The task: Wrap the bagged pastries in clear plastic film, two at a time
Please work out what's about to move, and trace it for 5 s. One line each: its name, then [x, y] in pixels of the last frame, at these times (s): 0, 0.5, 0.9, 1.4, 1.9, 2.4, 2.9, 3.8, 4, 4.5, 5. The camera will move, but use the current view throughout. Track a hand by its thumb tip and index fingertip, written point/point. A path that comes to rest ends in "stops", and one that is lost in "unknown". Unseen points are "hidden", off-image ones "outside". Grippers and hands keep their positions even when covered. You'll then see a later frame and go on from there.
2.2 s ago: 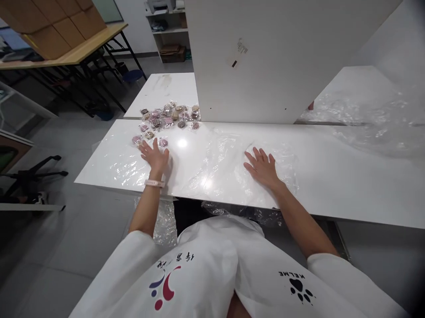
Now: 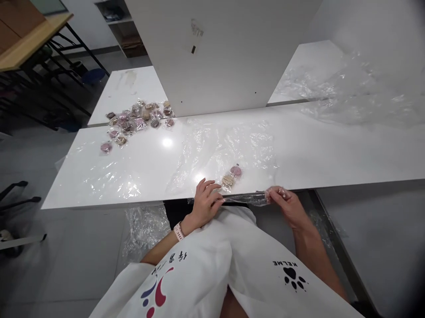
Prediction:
clear plastic film sheet: [226, 163] [217, 158] [217, 157] [215, 154] [217, 156] [218, 156] [219, 151] [229, 149] [230, 150] [231, 150] [220, 147]
bagged pink pastry: [236, 171] [236, 171] [227, 171] [224, 168] [223, 168] [223, 164] [219, 153] [227, 154] [227, 155] [227, 153] [220, 149]
bagged beige pastry: [228, 180] [228, 180] [218, 179] [211, 170] [211, 169] [212, 165] [208, 155] hidden hidden hidden hidden
left hand: [222, 196]/[221, 198] [201, 190]/[204, 182] [225, 192]/[222, 172] [198, 171]/[200, 166] [208, 173]/[212, 168] [213, 173]/[217, 164] [204, 157]/[205, 153] [225, 158]/[225, 148] [225, 157]/[225, 149] [223, 152]/[227, 154] [219, 153]/[219, 149]
right hand: [267, 189]/[267, 197] [223, 157]/[216, 161] [234, 180]/[223, 167] [230, 165]/[228, 159] [230, 171]/[224, 166] [223, 170]/[220, 163] [221, 153]/[217, 148] [250, 160]/[246, 161] [256, 151]/[258, 158] [274, 151]/[274, 156] [223, 154]/[217, 152]

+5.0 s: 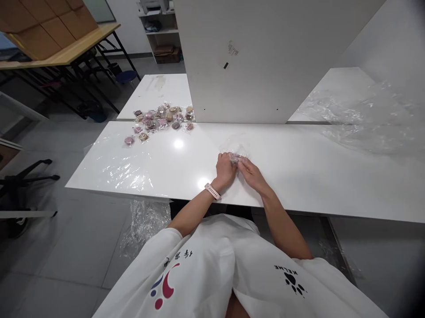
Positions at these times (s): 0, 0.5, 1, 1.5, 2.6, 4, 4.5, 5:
clear plastic film sheet: [235, 156] [236, 162] [234, 157] [234, 160] [337, 114] [294, 124] stops
clear plastic film sheet: hidden hidden hidden hidden hidden [283, 184] [213, 171] [228, 164]
left hand: [233, 162]/[234, 159] [229, 166]/[233, 161] [228, 155]/[226, 153] [231, 161]/[229, 160] [223, 151]/[226, 152] [214, 154]/[223, 164] [179, 158]/[179, 155] [189, 157]/[192, 152]
right hand: [239, 164]/[233, 161] [236, 172]/[234, 159] [239, 156]/[241, 156] [240, 160]/[237, 159] [332, 115]/[312, 110] [202, 211]/[194, 205] [254, 176]/[241, 174] [265, 150]/[267, 143]

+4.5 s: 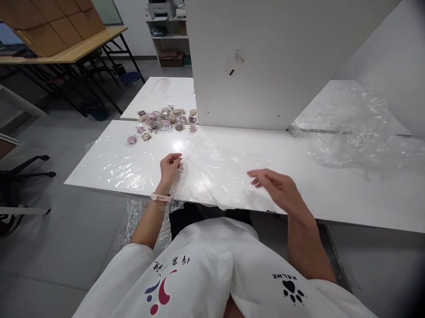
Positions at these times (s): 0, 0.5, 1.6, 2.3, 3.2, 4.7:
clear plastic film sheet: [216, 172] [230, 167] [230, 169] [230, 169] [230, 169] [234, 172]
bagged dark pastry: hidden [179, 147] [179, 147] [179, 147] [179, 147] [213, 198]
bagged pink pastry: [193, 128] [193, 128] [193, 126] hidden [243, 190] [241, 200]
left hand: [182, 159]/[182, 155] [191, 158]/[194, 153] [194, 138]/[194, 131] [238, 189]/[247, 184] [200, 195]/[215, 183] [212, 204]/[215, 192]
right hand: [257, 178]/[245, 177] [267, 154]/[268, 148] [240, 171]/[239, 162] [243, 170]/[239, 159] [268, 211]/[259, 191] [246, 208]/[239, 193]

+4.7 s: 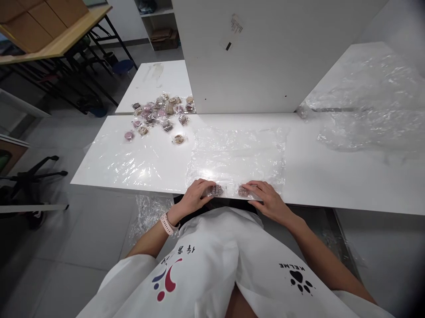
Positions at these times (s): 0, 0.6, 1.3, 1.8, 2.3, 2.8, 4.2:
clear plastic film sheet: [236, 163] [237, 159] [237, 152] [238, 153] [238, 155] [241, 151] [230, 150]
bagged dark pastry: [216, 190] [219, 177] [220, 162] [222, 160] [225, 158] [225, 152] hidden
bagged pink pastry: [244, 191] [244, 178] [245, 163] [247, 161] [246, 161] hidden hidden
left hand: [214, 196]/[217, 185] [203, 173]/[207, 168] [210, 157]/[208, 156] [214, 156]/[212, 158] [218, 161]/[222, 157] [223, 164]/[227, 159] [239, 164]/[238, 154]
right hand: [250, 199]/[242, 184] [259, 172]/[257, 168] [260, 155]/[259, 157] [255, 158]/[251, 159] [248, 163]/[243, 158] [239, 164]/[234, 154] [241, 152]/[237, 146]

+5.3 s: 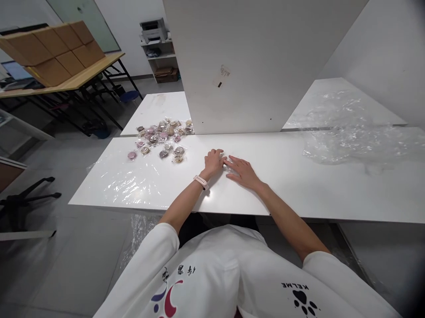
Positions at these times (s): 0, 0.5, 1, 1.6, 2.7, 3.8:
clear plastic film sheet: [224, 160] hidden hidden hidden [290, 133] [290, 133]
clear plastic film sheet: hidden hidden hidden [287, 164] [239, 178] [233, 173]
left hand: [223, 156]/[223, 152] [228, 169]/[227, 161] [229, 167]/[230, 158] [228, 162]/[233, 160] [190, 161]/[191, 157] [175, 160]/[175, 153]

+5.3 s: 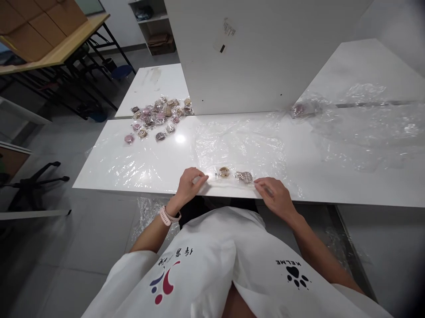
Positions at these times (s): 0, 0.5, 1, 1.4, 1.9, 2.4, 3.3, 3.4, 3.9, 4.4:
clear plastic film sheet: [240, 155] [240, 152] [240, 152] [240, 153] [239, 152] [239, 155] [239, 155] [239, 155] [251, 156] [237, 156]
bagged beige pastry: [224, 172] [224, 173] [224, 170] [223, 169] [223, 165] [224, 167] [223, 160] [223, 160] hidden hidden
bagged purple-brown pastry: [244, 177] [245, 173] [245, 170] [243, 170] [245, 165] [243, 168] [243, 165] [243, 164] [243, 163] hidden
left hand: [207, 175]/[204, 181] [204, 162]/[206, 156] [223, 172]/[225, 167] [220, 163]/[215, 161] [214, 163]/[214, 165] [216, 171]/[220, 167] [200, 167]/[206, 169] [198, 159]/[206, 161] [241, 174]/[239, 157] [242, 177]/[240, 160]
right hand: [257, 186]/[256, 189] [265, 171]/[260, 164] [253, 172]/[247, 167] [255, 166]/[257, 166] [257, 166]/[255, 169] [253, 174]/[250, 168] [232, 176]/[227, 163] [232, 176]/[227, 163] [258, 181]/[254, 176] [238, 165]/[230, 161]

